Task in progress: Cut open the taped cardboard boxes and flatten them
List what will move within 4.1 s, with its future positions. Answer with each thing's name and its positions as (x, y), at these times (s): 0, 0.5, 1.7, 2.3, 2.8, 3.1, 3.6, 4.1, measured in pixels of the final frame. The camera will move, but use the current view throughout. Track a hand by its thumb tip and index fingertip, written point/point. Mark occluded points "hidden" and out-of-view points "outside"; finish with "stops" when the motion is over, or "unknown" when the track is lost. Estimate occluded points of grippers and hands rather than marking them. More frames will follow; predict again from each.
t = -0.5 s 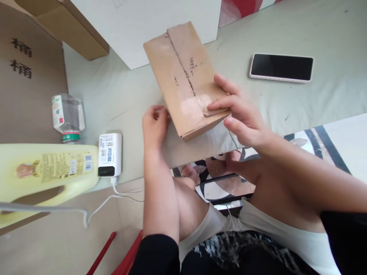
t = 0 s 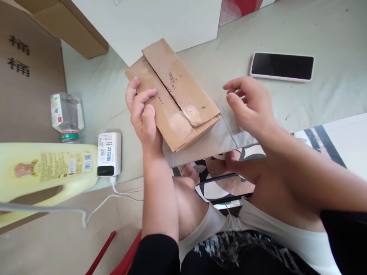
white utility knife: hidden (231, 104) (282, 140) (227, 162) (220, 162) (215, 158) (228, 167) (270, 117)
right hand: (225, 99)/(219, 93) (225, 99)/(231, 75) (237, 139)/(216, 122) (195, 150)/(196, 135) (194, 144)/(204, 149) (195, 137)/(201, 145) (197, 142)/(204, 147) (240, 98)/(236, 96)

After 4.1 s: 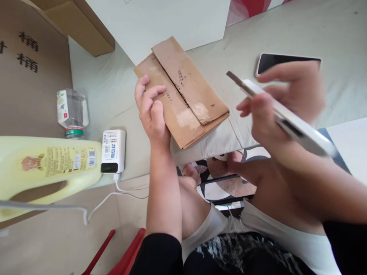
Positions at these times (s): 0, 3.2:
brown cardboard box with dark marks: (181, 93) (192, 78)
white utility knife: (281, 115) (239, 130)
left hand: (157, 100)/(166, 94) (133, 102)/(141, 88)
right hand: (251, 95)/(245, 93) (236, 88)/(236, 68)

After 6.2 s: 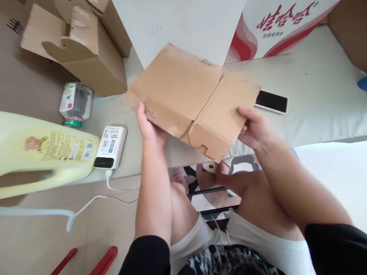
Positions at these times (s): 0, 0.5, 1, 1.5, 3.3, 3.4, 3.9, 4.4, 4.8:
brown cardboard box with dark marks: (194, 99) (363, 70) outside hidden hidden hidden hidden hidden hidden
brown cardboard box with torn flap edges: (89, 55) (89, 55) (89, 55) (89, 55) (197, 124) (200, 120) (200, 126) (200, 129) (196, 132)
left hand: (137, 100)/(152, 98) (147, 100)/(166, 104) (153, 97)/(173, 101) (133, 101)/(157, 106) (135, 106)/(167, 99) (143, 114)/(180, 107) (199, 133)/(183, 127) (191, 146)/(190, 138) (184, 151)/(189, 139)
right hand: (235, 110)/(235, 111) (366, 120)/outside (337, 50)/(339, 46) (281, 81)/(278, 79) (260, 134)/(273, 120) (267, 127)/(285, 110) (279, 117)/(267, 110) (264, 121)/(259, 129) (270, 120)/(257, 110)

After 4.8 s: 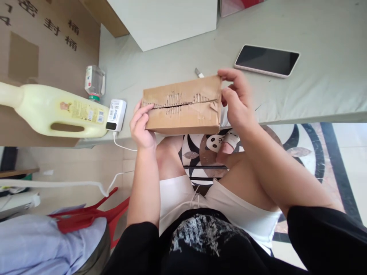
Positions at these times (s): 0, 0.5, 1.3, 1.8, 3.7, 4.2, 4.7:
white utility knife: (200, 74) (200, 74) (200, 74) (205, 82) (203, 142) (210, 146) (230, 97)
brown cardboard box with torn flap edges: (182, 105) (162, 83) (171, 97) (173, 98) hidden hidden (175, 97)
left hand: (144, 117)/(150, 106) (128, 117)/(135, 110) (160, 123)/(164, 106) (165, 126)/(175, 110) unknown
right hand: (223, 84)/(215, 73) (198, 116)/(188, 95) (194, 117)/(188, 108) (209, 108)/(205, 101) (188, 138)/(193, 140) (191, 142)/(196, 141) (222, 120)/(213, 106)

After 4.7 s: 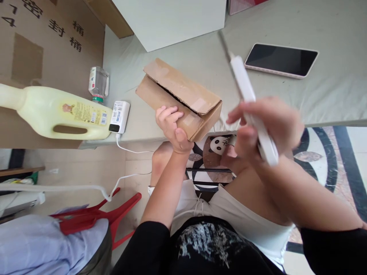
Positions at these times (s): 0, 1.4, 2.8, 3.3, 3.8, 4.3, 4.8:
white utility knife: (251, 103) (224, 86) stops
left hand: (177, 131)/(182, 116) (183, 132)/(196, 112) (181, 130)/(195, 111) (183, 130)/(193, 109) (183, 129)/(194, 111) (183, 131)/(189, 111) (182, 128)/(193, 110)
right hand: (241, 131)/(230, 113) (225, 94)/(200, 96) (220, 96)/(200, 94) (217, 99)/(199, 94) (217, 97)/(200, 93) stops

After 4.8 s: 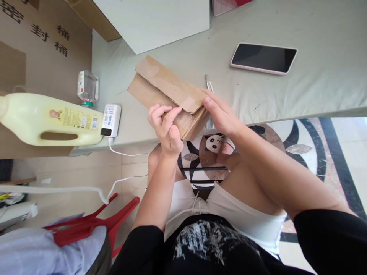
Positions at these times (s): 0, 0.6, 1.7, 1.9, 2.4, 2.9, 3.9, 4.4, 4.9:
brown cardboard box with torn flap edges: (169, 96) (169, 96) (159, 101) (153, 100) (165, 99) (163, 98) (162, 127) (163, 128) (165, 124)
left hand: (172, 128)/(182, 110) (173, 129)/(183, 114) (166, 130)/(129, 111) (122, 128)/(116, 119) (139, 128)/(133, 126) (132, 130)/(141, 127) unknown
right hand: (203, 95)/(188, 94) (203, 95)/(188, 93) (196, 102)/(185, 106) (200, 112)/(192, 108) (190, 115)/(187, 103) (189, 122)/(188, 108) (202, 102)/(200, 111) (201, 103)/(203, 112) (199, 104)/(203, 115)

